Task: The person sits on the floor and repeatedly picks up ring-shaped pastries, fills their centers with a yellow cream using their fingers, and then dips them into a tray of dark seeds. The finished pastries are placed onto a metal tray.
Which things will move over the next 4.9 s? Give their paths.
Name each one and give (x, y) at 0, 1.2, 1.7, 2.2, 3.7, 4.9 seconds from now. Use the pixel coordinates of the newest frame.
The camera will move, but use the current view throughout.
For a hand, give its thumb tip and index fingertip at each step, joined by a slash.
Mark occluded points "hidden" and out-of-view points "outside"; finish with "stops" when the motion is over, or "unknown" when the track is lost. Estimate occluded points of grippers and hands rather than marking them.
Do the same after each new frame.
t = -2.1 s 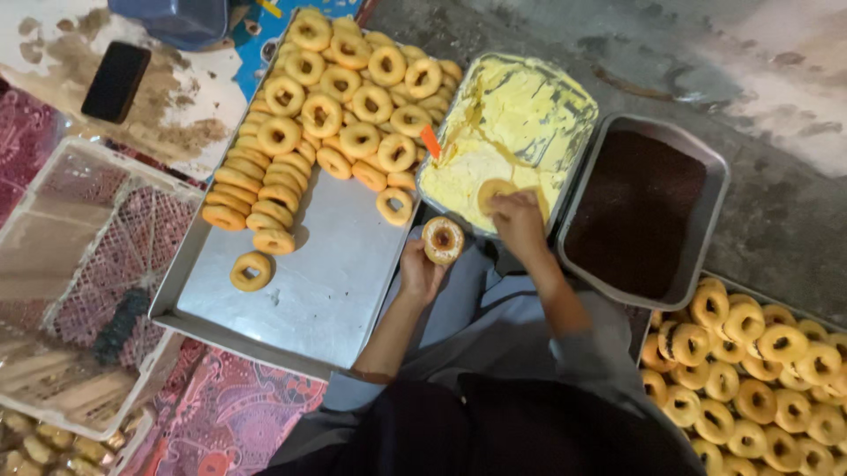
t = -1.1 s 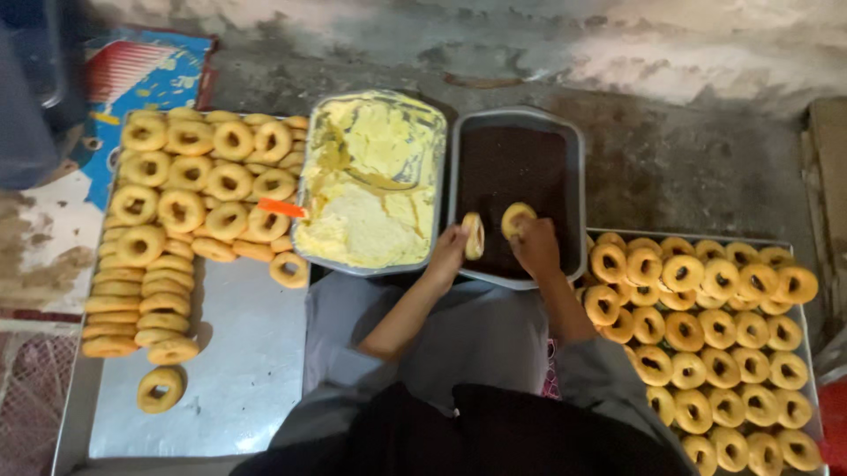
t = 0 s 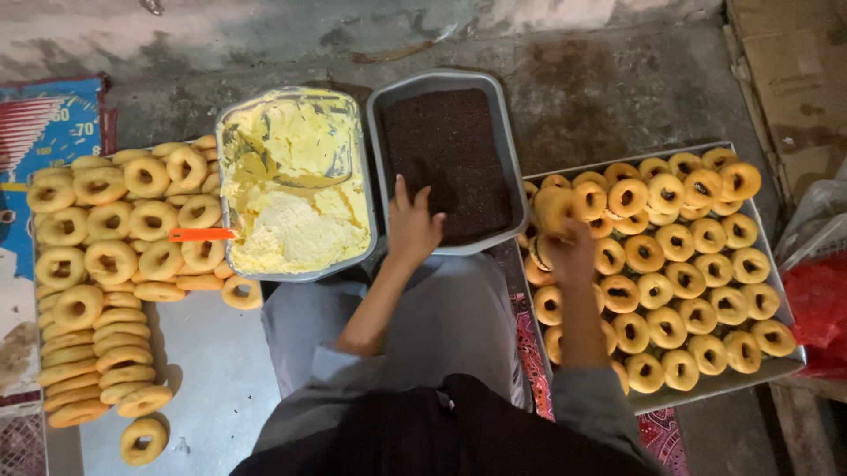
golden ring doughnut: (560, 209) hidden (595, 255) stops
golden ring doughnut: (242, 291) (141, 400) (285, 357) (290, 319) (431, 193) (620, 244)
golden ring doughnut: (144, 399) (137, 407) (335, 300) (310, 248) (479, 201) (631, 238)
left hand: (441, 212)/(428, 191) (165, 386)/(131, 394) (282, 348)/(284, 325) (258, 315)/(292, 297) (432, 198)/(427, 194) (430, 229)/(418, 202)
right hand: (562, 222)/(564, 213) (552, 228)/(565, 214) (326, 315)/(323, 289) (308, 274)/(296, 264) (479, 208)/(479, 194) (618, 248)/(626, 237)

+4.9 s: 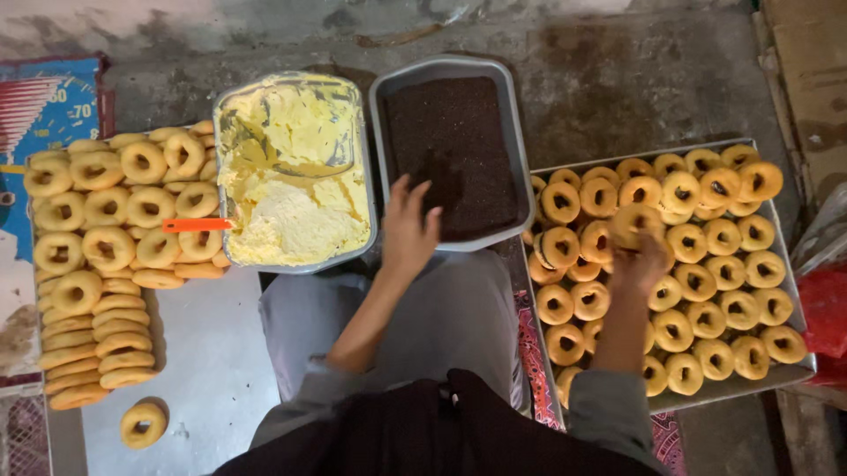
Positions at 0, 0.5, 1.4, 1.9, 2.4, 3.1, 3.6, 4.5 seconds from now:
golden ring doughnut: (143, 424) (143, 424) (136, 424) (193, 348) (293, 333) (293, 230) (273, 287) (456, 182)
golden ring doughnut: (128, 377) (128, 377) (143, 409) (177, 357) (291, 330) (288, 287) (289, 294) (414, 180)
left hand: (433, 212)/(421, 184) (215, 308)/(179, 315) (147, 404)/(131, 432) (195, 354)/(183, 347) (271, 320)/(275, 317) (267, 293)/(285, 273) (266, 290)/(290, 269) (409, 186)/(413, 189)
right hand: (625, 235)/(633, 223) (647, 241)/(670, 243) (514, 247)/(517, 239) (406, 279)/(405, 261) (308, 349)/(296, 322) (301, 257)/(288, 253) (302, 287)/(287, 280) (461, 187)/(460, 177)

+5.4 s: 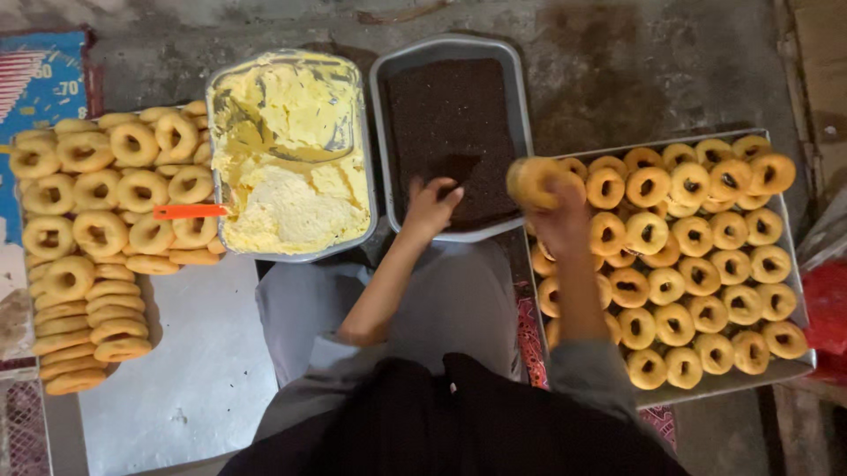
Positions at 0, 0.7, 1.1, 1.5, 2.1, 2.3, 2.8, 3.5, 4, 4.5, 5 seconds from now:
golden ring doughnut: (541, 184) (689, 231) (679, 229) stops
golden ring doughnut: (193, 229) (193, 229) (192, 215) (171, 305) (262, 345) (253, 346) (260, 292) (262, 284) (347, 240) (422, 151) (446, 180)
golden ring doughnut: hidden hidden (225, 234) (217, 281) (307, 298) (286, 310) (264, 270) (275, 237) (418, 181) (480, 191) (458, 189)
left hand: (452, 189)/(446, 178) (224, 291)/(193, 295) (225, 214)/(203, 212) (213, 283)/(195, 285) (261, 328)/(274, 305) (250, 315)/(282, 293) (257, 280)/(276, 265) (265, 279)/(279, 258) (350, 242)/(362, 224) (430, 162)/(429, 154) (434, 186)/(448, 180)
right hand: (567, 188)/(559, 177) (701, 215)/(755, 232) (590, 195)/(611, 180) (490, 214)/(495, 204) (316, 303)/(309, 278) (294, 342)/(285, 313) (282, 272)/(266, 262) (287, 264)/(268, 255) (414, 200)/(412, 187) (500, 185)/(499, 170) (471, 183)/(483, 168)

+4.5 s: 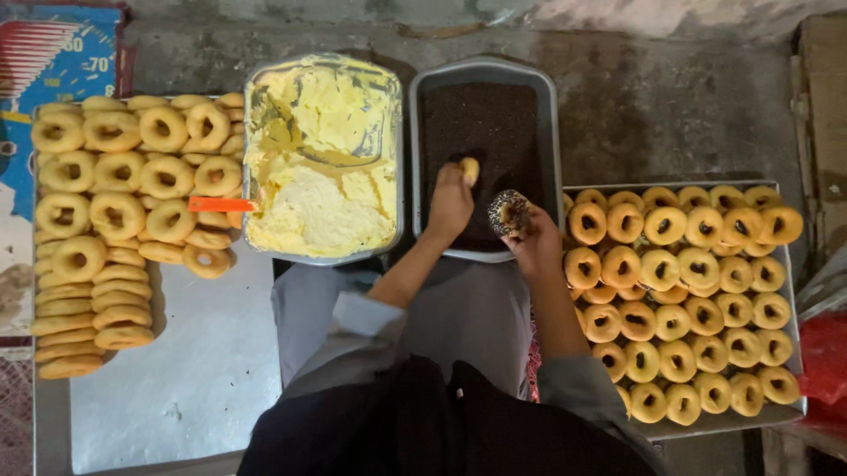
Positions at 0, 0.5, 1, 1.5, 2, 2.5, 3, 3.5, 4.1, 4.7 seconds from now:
golden ring doughnut: (467, 172) (494, 202) (769, 281) (734, 277) (719, 282) stops
golden ring doughnut: (511, 214) (494, 211) (751, 284) hidden hidden hidden hidden hidden hidden hidden
golden ring doughnut: (206, 260) (206, 260) (206, 260) (206, 260) (183, 261) (281, 329) (287, 322) (298, 293) (295, 294) (458, 180)
golden ring doughnut: (209, 238) (209, 238) (209, 238) (209, 238) (198, 241) (273, 292) (308, 248) (317, 236) (314, 233) (505, 210)
left hand: (464, 181)/(462, 173) (471, 206)/(483, 202) (292, 274)/(288, 261) (226, 317)/(184, 323) (209, 246)/(173, 246) (258, 321)/(254, 315) (254, 320)/(265, 310) (266, 300)/(285, 283) (270, 304)/(287, 283) (462, 179)/(455, 175)
right hand: (534, 211)/(532, 197) (511, 208)/(522, 194) (781, 281)/(775, 269) (748, 271)/(765, 279) (553, 207)/(563, 197) (319, 310)/(313, 277) (309, 284)/(297, 269) (308, 268)/(295, 258) (309, 264)/(296, 258) (511, 216)/(509, 203)

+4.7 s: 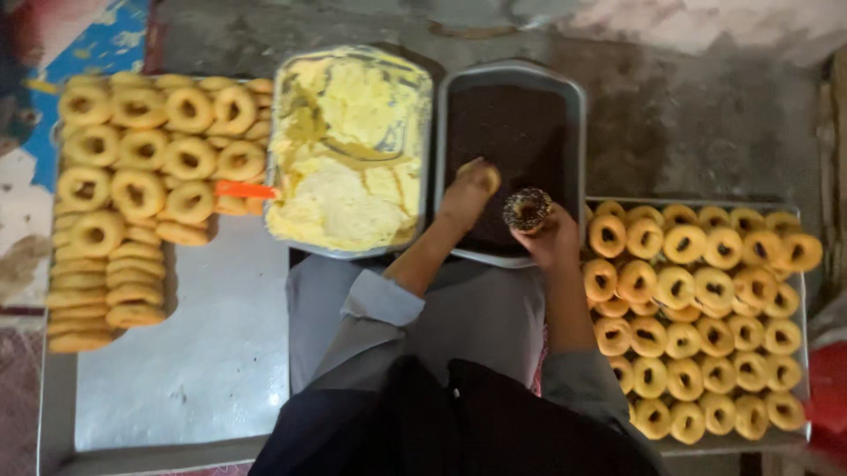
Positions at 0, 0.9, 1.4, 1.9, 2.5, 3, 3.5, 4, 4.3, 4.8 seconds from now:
golden ring doughnut: (484, 178) (736, 280) (773, 306) hidden hidden hidden hidden hidden (790, 291) (790, 291)
golden ring doughnut: (528, 210) (713, 279) hidden hidden hidden hidden hidden hidden hidden hidden
golden ring doughnut: (135, 315) (135, 315) (135, 315) (110, 333) (329, 337) (312, 297) (327, 279) (330, 285) (343, 263) (468, 185)
golden ring doughnut: (135, 297) (135, 297) (135, 297) (108, 314) (343, 300) (328, 239) (347, 229) (326, 242) (344, 261) (512, 195)
left hand: (489, 178)/(481, 173) (432, 211)/(425, 192) (152, 394)/(138, 380) (149, 301)/(96, 327) (312, 319)/(312, 311) (279, 286)/(308, 274) (301, 280)/(323, 260) (303, 286)/(322, 267) (325, 267)/(344, 247) (464, 197)/(460, 189)
right hand: (534, 216)/(533, 204) (730, 285)/(730, 277) (783, 271)/(787, 279) unknown

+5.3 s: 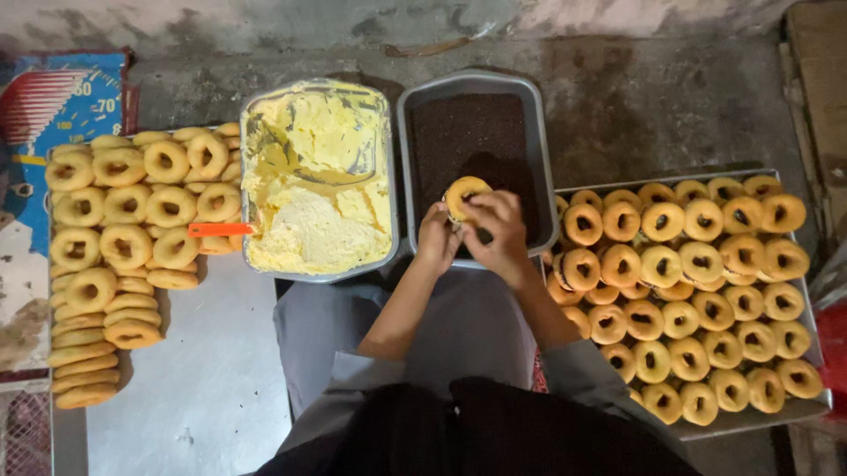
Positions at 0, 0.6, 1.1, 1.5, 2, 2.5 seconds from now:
golden ring doughnut: (459, 209) (598, 313) hidden hidden hidden hidden
golden ring doughnut: (468, 198) (602, 310) (558, 333) stops
golden ring doughnut: (175, 249) (175, 249) (175, 254) (164, 301) (306, 327) (305, 265)
golden ring doughnut: (172, 279) (172, 279) (171, 282) (168, 307) (315, 325) (316, 301)
left hand: (445, 209)/(455, 202) (312, 282)/(302, 273) (199, 266)/(148, 273) (180, 293)/(159, 301) (293, 313)/(313, 306) (291, 301)/(311, 286)
right hand: (484, 214)/(493, 194) (608, 310)/(608, 298) (603, 282)/(616, 277) (471, 270)/(470, 259) (330, 339)/(315, 315) (323, 291)/(310, 281)

